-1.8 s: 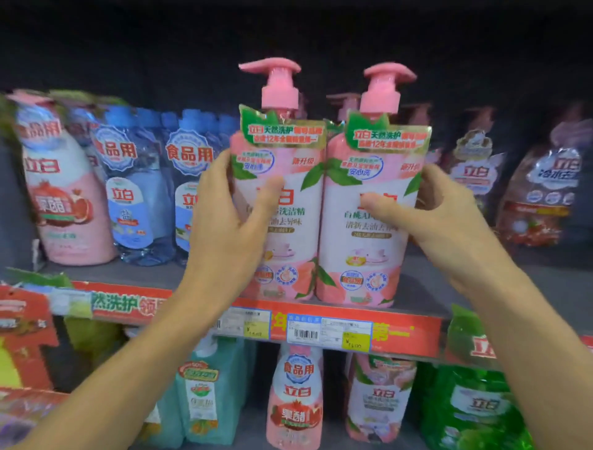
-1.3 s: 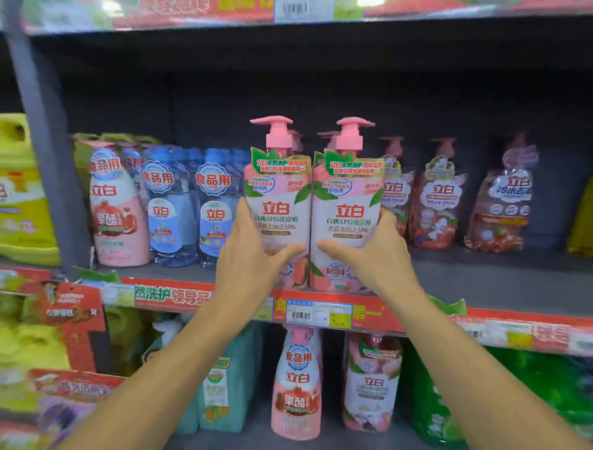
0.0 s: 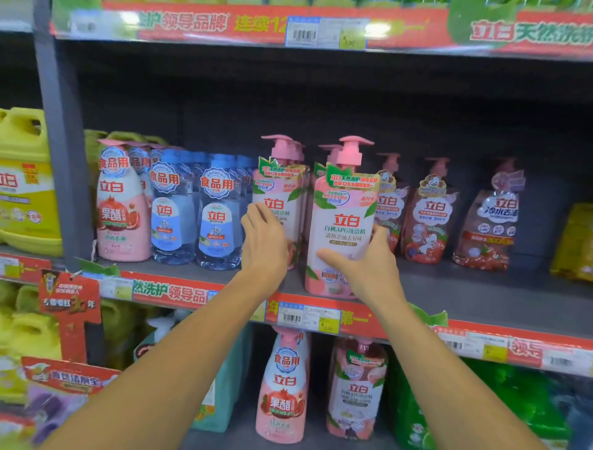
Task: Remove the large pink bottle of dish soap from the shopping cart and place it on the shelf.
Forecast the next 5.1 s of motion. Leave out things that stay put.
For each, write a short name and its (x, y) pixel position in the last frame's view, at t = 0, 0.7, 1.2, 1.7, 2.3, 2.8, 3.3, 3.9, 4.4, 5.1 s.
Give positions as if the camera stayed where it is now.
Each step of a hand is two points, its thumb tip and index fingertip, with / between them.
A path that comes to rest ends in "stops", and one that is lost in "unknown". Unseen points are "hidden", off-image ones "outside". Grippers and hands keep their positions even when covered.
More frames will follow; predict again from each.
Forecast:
large pink dish soap pump bottle: (341, 228) (341, 225) (341, 224) (337, 218) (330, 208) (325, 209) stops
left hand: (280, 239)/(254, 202) (279, 239)/(264, 230) (283, 273)/(264, 287) (286, 275)/(263, 281) (284, 272)/(263, 282) (281, 272)/(264, 267) (324, 405)/(322, 344) outside unknown
right hand: (320, 252)/(356, 232) (319, 250)/(357, 231) (322, 254)/(363, 241) (321, 251)/(359, 235) (314, 245)/(346, 236) (317, 270)/(346, 265) (334, 411)/(370, 365) unknown

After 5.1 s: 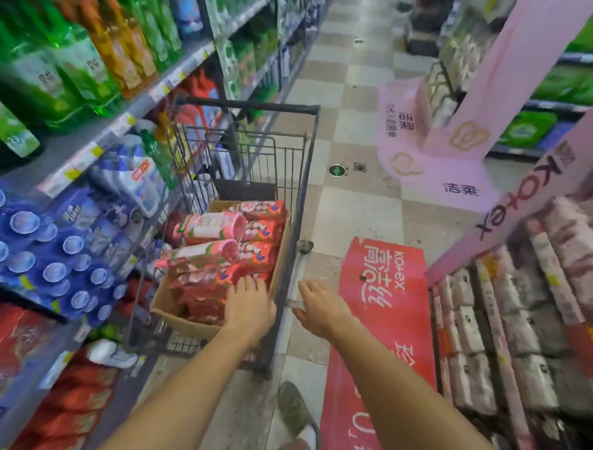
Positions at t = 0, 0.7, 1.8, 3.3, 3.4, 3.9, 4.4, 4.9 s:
large pink dish soap pump bottle: (204, 254) (204, 254) (202, 262) outside hidden hidden hidden hidden
large pink dish soap pump bottle: (209, 226) (209, 226) (214, 235) outside outside hidden hidden hidden
left hand: (271, 299)/(257, 281) (213, 241)/(193, 244) (205, 241)/(194, 258) unknown
right hand: (294, 304)/(301, 287) (228, 235)/(230, 226) (202, 222)/(208, 226) outside outside unknown

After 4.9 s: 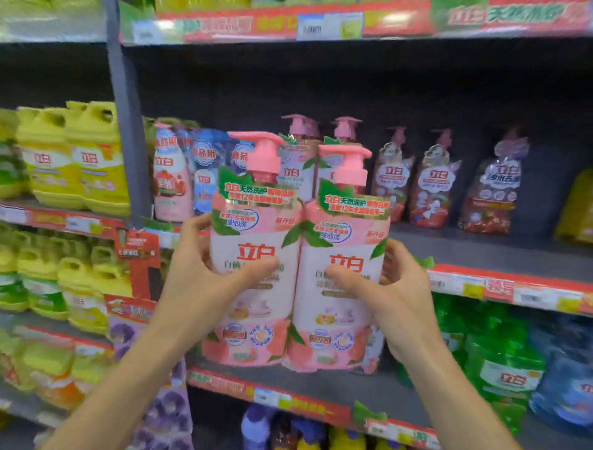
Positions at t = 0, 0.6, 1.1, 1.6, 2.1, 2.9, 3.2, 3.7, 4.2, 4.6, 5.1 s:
large pink dish soap pump bottle: (252, 269) (281, 169) (293, 171) (295, 183) (290, 182) (288, 179) (288, 178) (288, 178) (289, 180) (288, 175) (288, 175)
large pink dish soap pump bottle: (338, 276) (335, 171) (339, 173) (335, 183) stops
left hand: (273, 269)/(232, 217) (283, 163)/(260, 140) (292, 169)/(273, 149) (292, 181)/(272, 164) (291, 179)/(273, 164) (300, 211)/(255, 176) (300, 213)/(255, 181) (299, 210)/(259, 180) (296, 211)/(260, 182) (289, 248)/(273, 221) (289, 257)/(276, 226)
right hand: (333, 279)/(355, 243) (321, 172)/(354, 153) (329, 177)/(358, 159) (326, 186)/(352, 171) (328, 187)/(350, 172) (308, 210)/(354, 188) (310, 209)/(356, 187) (311, 211)/(355, 187) (314, 216)/(355, 188) (314, 214)/(356, 186) (313, 215)/(353, 196)

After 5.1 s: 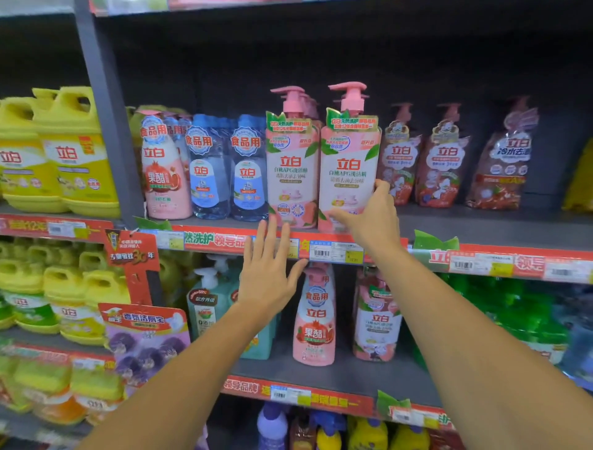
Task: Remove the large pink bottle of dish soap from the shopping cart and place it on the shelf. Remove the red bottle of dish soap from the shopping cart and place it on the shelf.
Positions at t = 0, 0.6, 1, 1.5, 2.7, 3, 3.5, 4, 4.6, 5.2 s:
left hand: (303, 259)/(284, 225) (299, 270)/(280, 229) (306, 291)/(282, 241) (372, 430)/(355, 363) unknown
right hand: (326, 211)/(367, 188) (322, 209)/(365, 188) (324, 252)/(355, 225) (397, 446)/(431, 407) unknown

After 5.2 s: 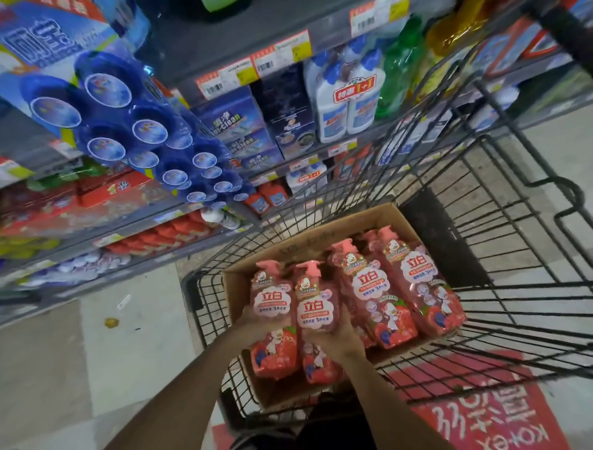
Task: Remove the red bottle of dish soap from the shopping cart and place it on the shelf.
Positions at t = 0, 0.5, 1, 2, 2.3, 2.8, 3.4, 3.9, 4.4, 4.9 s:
red dish soap pump bottle: (272, 321) (264, 328) (43, 390) outside hidden hidden hidden hidden hidden hidden
red dish soap pump bottle: (318, 325) (315, 329) (108, 356) outside hidden hidden hidden hidden hidden hidden
left hand: (296, 316)/(274, 314) (279, 345)/(263, 308) (61, 409)/(26, 365) outside unknown
right hand: (299, 335)/(329, 309) (297, 344)/(319, 311) (109, 391)/(128, 327) outside unknown

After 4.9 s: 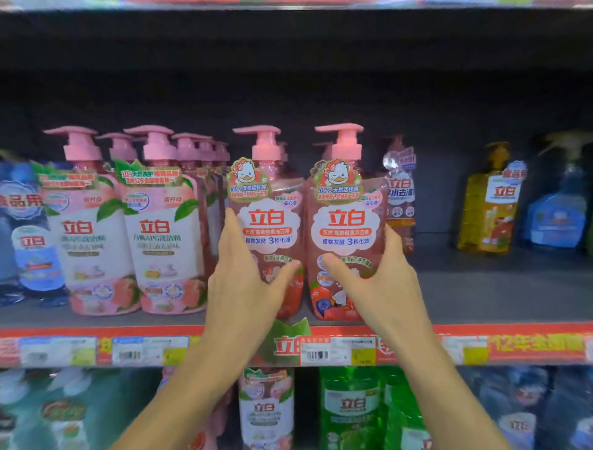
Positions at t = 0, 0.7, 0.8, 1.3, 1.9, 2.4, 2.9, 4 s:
red dish soap pump bottle: (267, 237) (273, 225) (273, 222) (274, 214) stops
red dish soap pump bottle: (346, 238) (347, 241) (346, 241) (344, 239) (351, 241) (354, 242) (340, 239) (327, 215)
left hand: (298, 260)/(232, 204) (301, 255)/(243, 201) (299, 252)/(243, 200) (295, 244)/(246, 197) (289, 240)/(248, 197) (289, 288)/(269, 311) (288, 297)/(268, 281) (279, 296)/(266, 313)
right hand: (322, 259)/(364, 225) (314, 270)/(372, 230) (313, 269)/(372, 230) (315, 271)/(372, 230) (319, 273)/(374, 233) (324, 280)/(378, 247) (324, 281)/(372, 250) (317, 247)/(355, 224)

